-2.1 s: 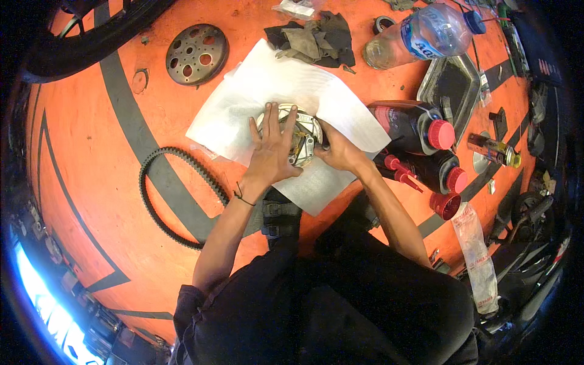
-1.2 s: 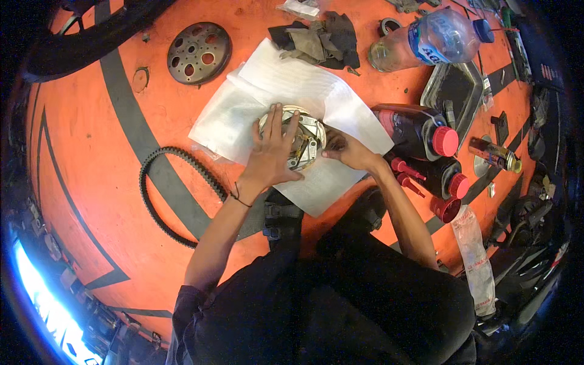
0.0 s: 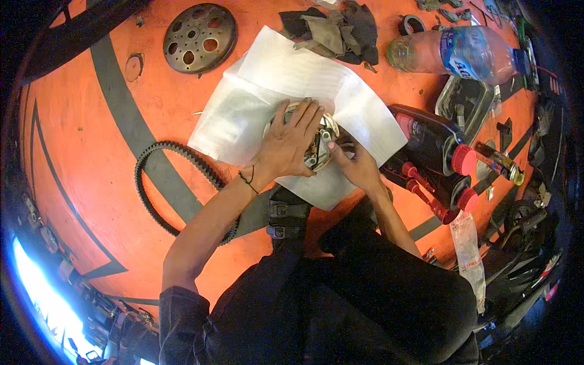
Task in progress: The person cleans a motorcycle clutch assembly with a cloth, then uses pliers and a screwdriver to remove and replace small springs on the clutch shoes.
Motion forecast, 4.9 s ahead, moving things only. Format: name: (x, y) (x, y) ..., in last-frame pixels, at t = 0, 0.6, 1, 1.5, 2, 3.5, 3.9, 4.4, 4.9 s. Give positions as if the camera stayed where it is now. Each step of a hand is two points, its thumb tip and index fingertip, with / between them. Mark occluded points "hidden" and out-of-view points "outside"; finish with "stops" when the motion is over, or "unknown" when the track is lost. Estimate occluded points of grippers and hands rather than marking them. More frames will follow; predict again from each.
round metal clutch assembly: (304, 136) (303, 135) (304, 137) (304, 136) (306, 139) (297, 139) (294, 139) (294, 136) (315, 142)
left hand: (310, 169)/(319, 109) (316, 169)/(321, 109) (314, 169)/(327, 111) (313, 158)/(330, 112) (316, 169)/(314, 106) (281, 169)/(302, 105) (274, 165)/(310, 110) (277, 165)/(306, 112) (234, 153)/(204, 120)
right hand: (329, 145)/(338, 131) (316, 179)/(335, 122) (313, 182)/(339, 124) (308, 177)/(336, 131) (322, 178)/(334, 118) (322, 167)/(302, 118) (322, 161)/(293, 125) (321, 154)/(289, 129) (337, 198)/(340, 173)

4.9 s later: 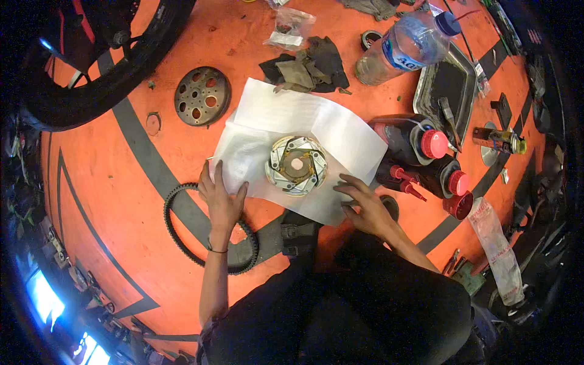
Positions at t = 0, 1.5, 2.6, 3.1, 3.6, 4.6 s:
dark cleaning cloth: (307, 68) (296, 164) (272, 60) (275, 69) stops
left hand: (247, 186)/(218, 161) (285, 163)/(278, 146) (236, 90)/(233, 86) (214, 321)/(211, 312) outside unknown
right hand: (340, 212)/(337, 189) (293, 138)/(289, 124) (375, 207)/(371, 203) (338, 354)/(332, 355) outside (544, 282)/(542, 280)

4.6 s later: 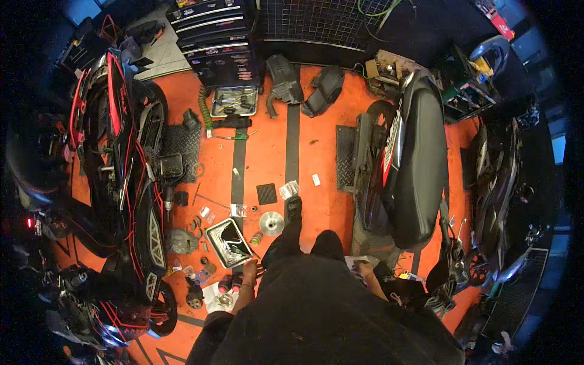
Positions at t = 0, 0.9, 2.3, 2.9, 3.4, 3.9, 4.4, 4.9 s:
long clear plastic bag: (358, 264) (358, 264) (303, 204) (259, 151) (250, 145) (235, 128) (222, 114) (222, 114)
small white packet: (316, 180) (316, 180) (258, 121) (245, 144) (249, 143) (235, 135) hidden hidden
green-handled pliers: hidden hidden hidden (228, 100) (228, 100) (240, 106) (259, 96) (233, 130)
left hand: (247, 259)/(251, 260) (322, 216)/(324, 221) (280, 189)/(283, 193) (244, 135)/(243, 139) (236, 135)/(232, 138) (225, 122)/(223, 127) (237, 128)/(238, 129) (330, 208)/(332, 205)
right hand: (351, 258)/(347, 259) (301, 112)/(305, 110) (265, 117)/(263, 116) (239, 129)/(241, 128) (245, 109)/(246, 109) (250, 106)/(252, 105) (265, 88)/(269, 90) (227, 130)/(228, 128)

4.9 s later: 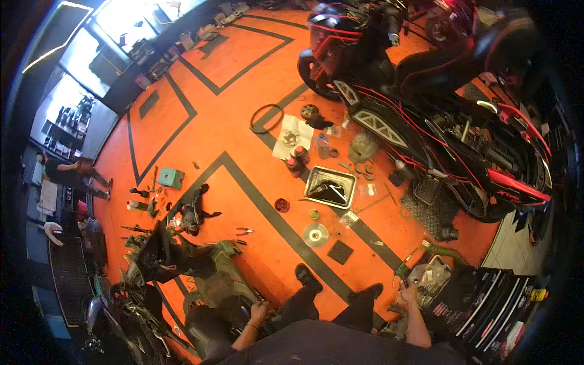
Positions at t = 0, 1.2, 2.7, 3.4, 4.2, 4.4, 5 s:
green-handled pliers: (403, 284) (189, 115) (242, 112) (283, 138) stops
left hand: (276, 298)/(277, 300) (188, 186)/(193, 190) (243, 94)/(240, 96) (293, 130)/(295, 131) (291, 135)/(293, 137) stops
right hand: (408, 278)/(409, 278) (202, 111)/(196, 116) (238, 128)/(242, 133) (276, 148)/(276, 149) (281, 144)/(281, 144) stops

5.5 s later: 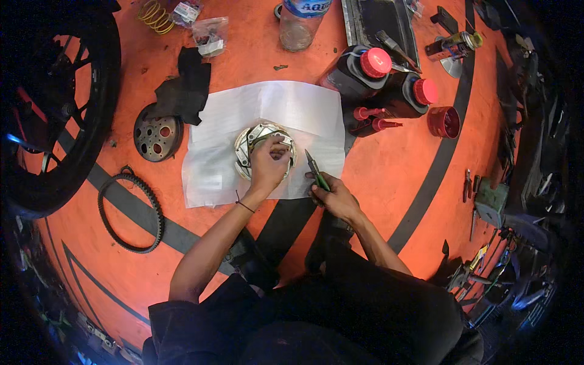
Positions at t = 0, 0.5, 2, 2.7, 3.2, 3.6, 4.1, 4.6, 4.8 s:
green-handled pliers: (317, 172) (315, 172) (300, 174) (298, 172) (304, 168) (304, 163) (303, 163) (313, 158) (315, 157)
left hand: (288, 153)/(284, 139) (289, 153)/(286, 144) (288, 153)/(285, 142) (269, 142)/(266, 129) (268, 151)/(267, 122) (289, 154)/(271, 122) (289, 149)/(263, 124) (292, 150)/(284, 146) (291, 151)/(285, 147)
right hand: (311, 186)/(306, 178) (311, 186)/(304, 177) (301, 179)/(298, 160) (292, 161)/(303, 147) (295, 159)/(305, 145) (295, 153)/(301, 142) (293, 152)/(300, 136) (302, 151)/(303, 148) (306, 150)/(306, 150)

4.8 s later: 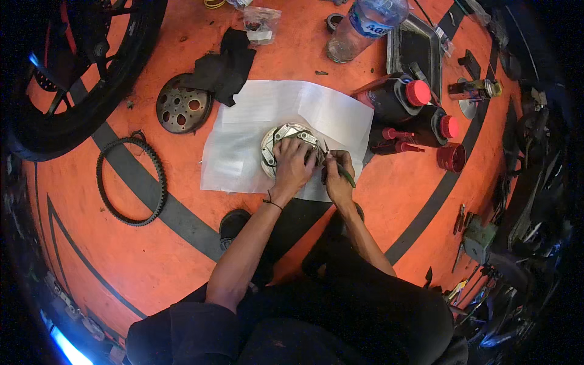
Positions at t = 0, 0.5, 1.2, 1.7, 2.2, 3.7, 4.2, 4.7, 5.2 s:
green-handled pliers: (336, 164) (335, 164) (326, 166) (322, 164) (315, 167) (344, 148) (330, 166) (341, 164) (334, 164)
left hand: (316, 154)/(311, 149) (315, 153)/(312, 148) (314, 156)/(310, 143) (312, 151)/(301, 121) stops
right hand: (329, 156)/(328, 157) (327, 155)/(326, 154) (319, 154)/(322, 157) (315, 153)/(320, 154) (311, 157)/(318, 151) (331, 133)/(326, 143) (323, 142)/(324, 145) (333, 141)/(328, 147) (329, 141)/(325, 149)

